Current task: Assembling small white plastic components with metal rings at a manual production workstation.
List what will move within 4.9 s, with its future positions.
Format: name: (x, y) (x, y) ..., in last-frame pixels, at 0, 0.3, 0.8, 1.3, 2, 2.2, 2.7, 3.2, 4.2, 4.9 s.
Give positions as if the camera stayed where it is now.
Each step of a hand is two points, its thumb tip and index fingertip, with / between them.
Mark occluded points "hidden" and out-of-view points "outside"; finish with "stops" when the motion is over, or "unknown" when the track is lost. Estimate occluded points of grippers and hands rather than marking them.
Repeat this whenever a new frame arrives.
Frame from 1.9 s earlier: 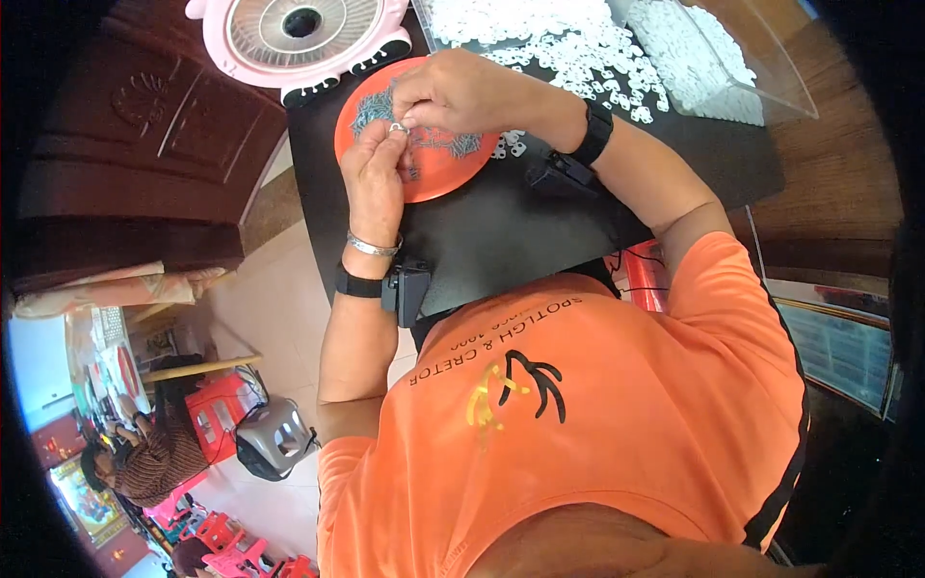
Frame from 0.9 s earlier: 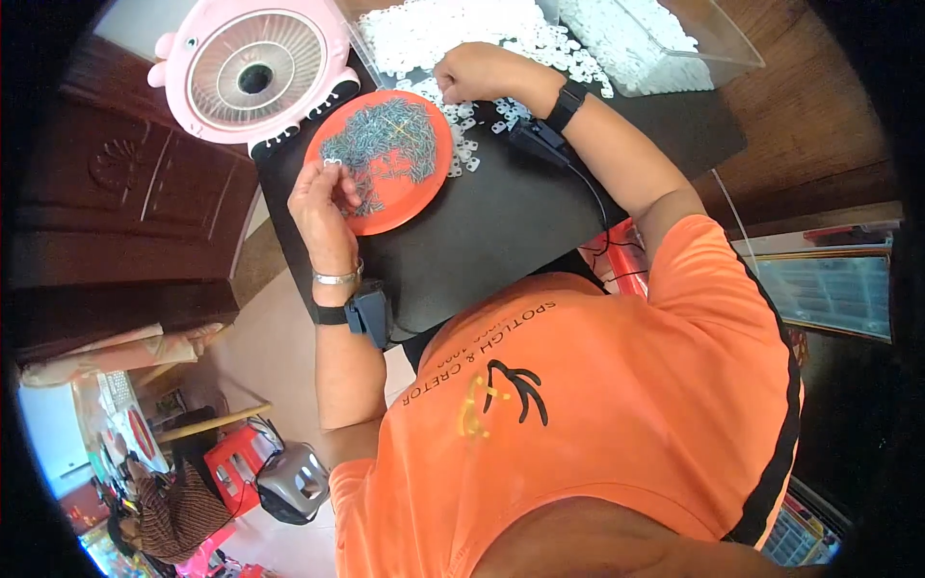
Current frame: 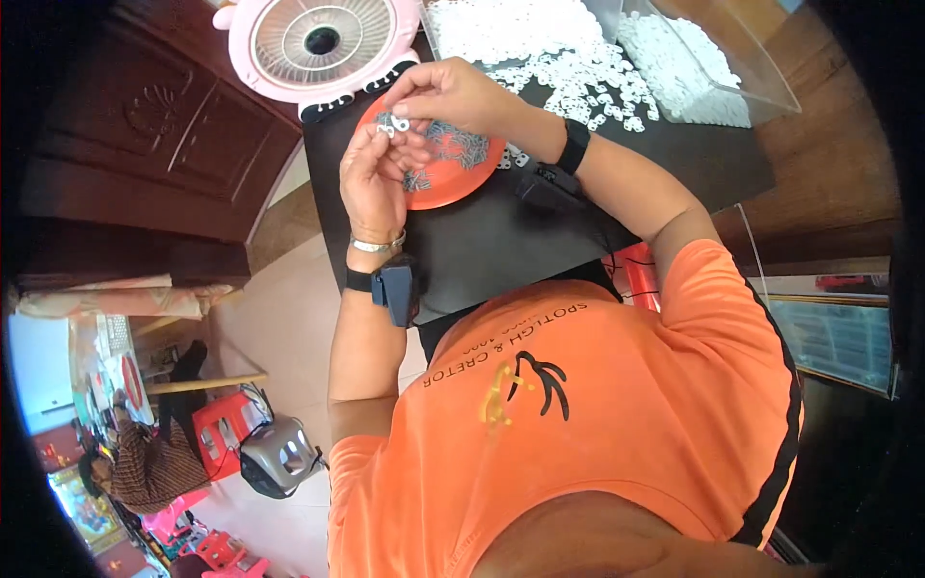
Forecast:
right hand: (399, 108)/(389, 106) (400, 120)/(386, 118) (404, 113)/(389, 116) (399, 112)/(384, 112) (408, 107)/(399, 115) (405, 103)/(398, 107) (403, 108)/(397, 108) (403, 110)/(397, 110) (404, 112)/(399, 111) (403, 131)/(395, 122)

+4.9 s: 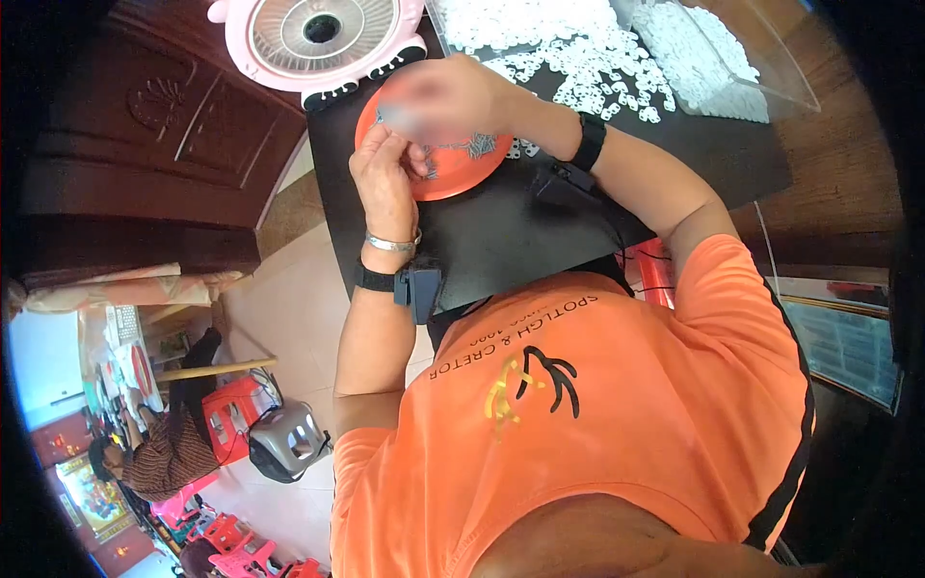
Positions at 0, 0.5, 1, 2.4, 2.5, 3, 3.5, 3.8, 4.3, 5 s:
small white plastic bracket: (396, 122) (392, 120) (395, 122) hidden hidden (399, 128) (400, 89) outside hidden hidden
white oval two-hole plastic piece: (390, 113) (402, 119) (407, 122) hidden hidden (405, 125) (405, 85) outside hidden hidden
left hand: (400, 127)/(415, 138) (388, 126)/(409, 134) (391, 124)/(410, 133) (389, 132)/(412, 143) (389, 133)/(413, 143) (387, 126)/(407, 134) (380, 127)/(397, 139) (387, 126)/(402, 140) (395, 124)/(409, 138) (403, 125)/(415, 140)
right hand: (409, 119)/(400, 110) (412, 136)/(396, 115) (409, 141)/(390, 123) (407, 142)/(401, 134) (408, 142)/(404, 135) (403, 146)/(393, 125) (411, 100)/(401, 77) outside (560, 45)/(556, 34) (545, 75)/(540, 62)

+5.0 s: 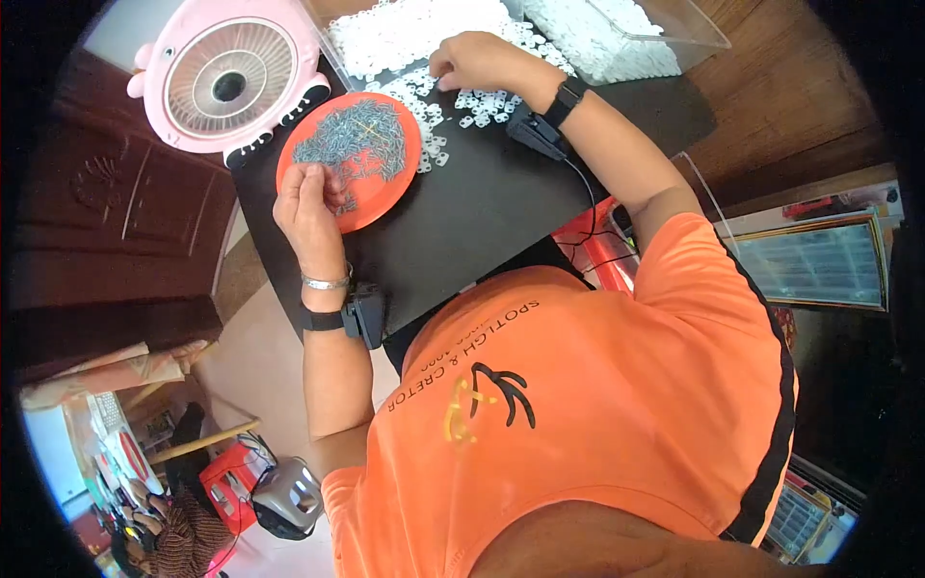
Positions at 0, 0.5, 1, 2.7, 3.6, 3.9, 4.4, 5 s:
small white plastic bracket: hidden (423, 94) (333, 162) (299, 168) (294, 167) (294, 167) (293, 167) (310, 166)
left hand: (315, 166)/(329, 178) (316, 167)/(330, 176) (340, 162)/(349, 165) (299, 170)/(310, 173) (295, 171)/(305, 173) (294, 171)/(306, 174) (293, 171)/(305, 174) (310, 169)/(321, 174)
right hand: (446, 84)/(440, 73) (428, 87)/(428, 87) (329, 159)/(328, 157) (352, 147)/(352, 140) (352, 193)/(360, 185) (351, 180)/(354, 175) (340, 156)/(334, 155) (307, 147)/(312, 153)

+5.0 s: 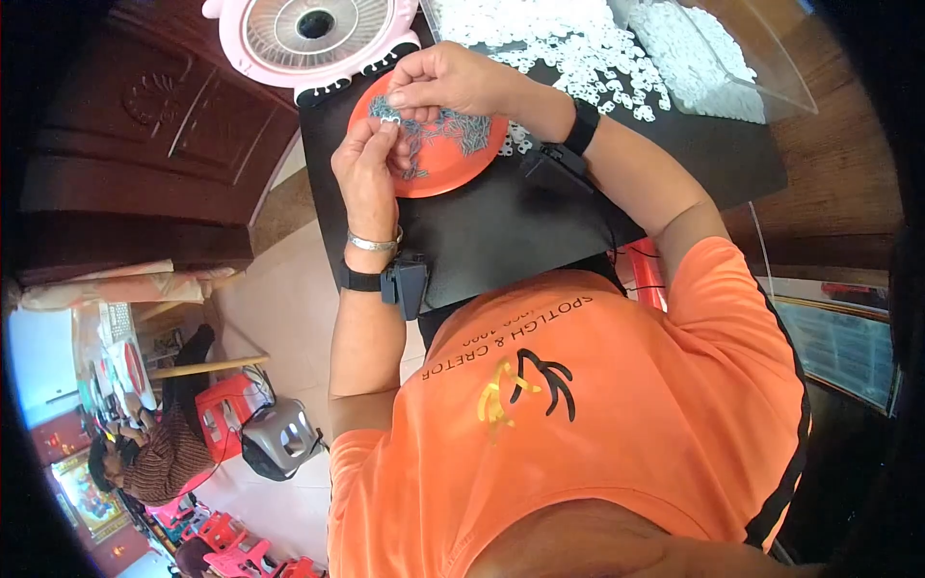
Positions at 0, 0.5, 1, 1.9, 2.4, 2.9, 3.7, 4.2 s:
right hand: (392, 100)/(395, 108) (394, 105)/(398, 111) (395, 106)/(398, 111) (397, 122)/(406, 118) (487, 52)/(492, 52) (520, 70)/(512, 61) (528, 32)/(531, 33) (515, 55)/(514, 49)

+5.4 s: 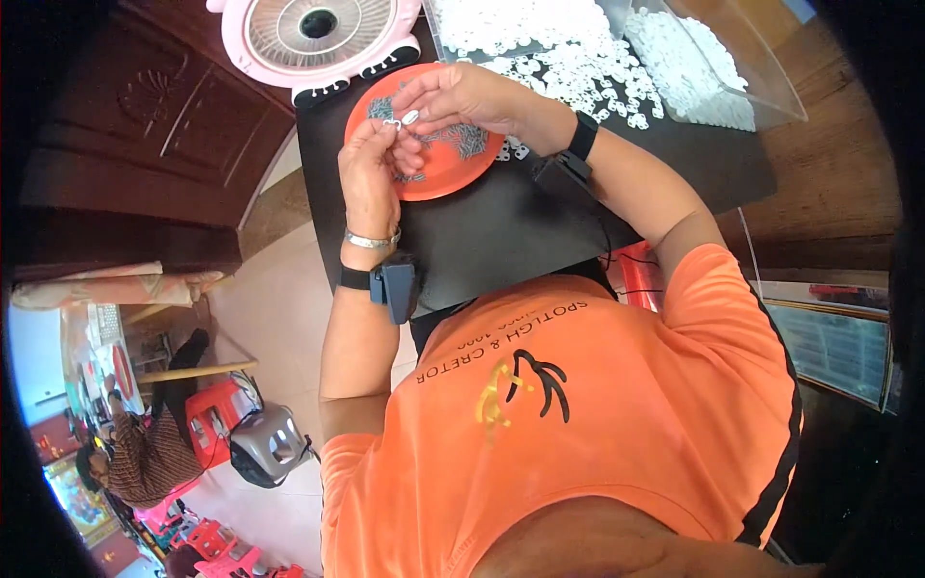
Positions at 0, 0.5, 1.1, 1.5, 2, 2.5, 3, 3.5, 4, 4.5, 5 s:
small white plastic bracket: (392, 123) (386, 123) (381, 124) (379, 122) (364, 117) (366, 120) (384, 122) stops
white oval two-hole plastic piece: (409, 117) (402, 127) (396, 130) (395, 130) (437, 167) (432, 166) (408, 126) (400, 126) (401, 121) (400, 120) (398, 130)
left hand: (387, 126)/(402, 135) (381, 126)/(396, 131) (375, 126)/(389, 129) (376, 125)/(388, 129) (361, 122)/(373, 126) (361, 123)/(373, 130) (379, 124)/(395, 129) (370, 123)/(386, 129) stops
right hand: (417, 116)/(396, 110) (411, 122)/(395, 119) (402, 132)/(389, 124) (404, 133)/(393, 122) (418, 123)/(407, 119) (437, 165)/(429, 158) (403, 122)/(391, 119) (402, 119)/(390, 117) (405, 120)/(398, 124) (407, 112)/(395, 112) (409, 130)/(392, 127)

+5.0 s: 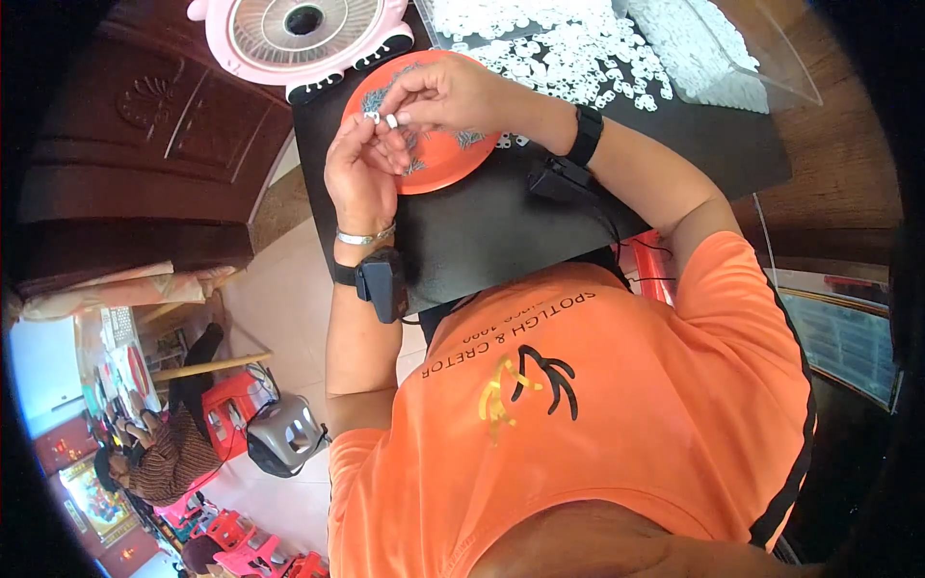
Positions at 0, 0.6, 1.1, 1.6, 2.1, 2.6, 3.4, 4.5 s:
small white plastic bracket: (371, 117) (368, 115) (388, 118) (393, 118) (392, 119) (391, 118) (382, 115) (389, 118)
white oval two-hole plastic piece: (392, 121) (393, 98) (390, 98) (391, 98) (390, 100) (387, 108) (394, 118) (398, 115)
left hand: (363, 120)/(378, 127) (364, 118)/(376, 123) (386, 122)/(397, 131) (390, 123)/(400, 132) (389, 124)/(400, 133) (388, 123)/(401, 134) (378, 118)/(400, 123) (378, 116)/(403, 124)
right hand: (403, 120)/(387, 118) (402, 101)/(395, 97) (400, 94)/(394, 93) (401, 94)/(394, 92) (398, 95)/(391, 92) (399, 106)/(390, 104) (401, 127)/(387, 110) (398, 132)/(387, 124)

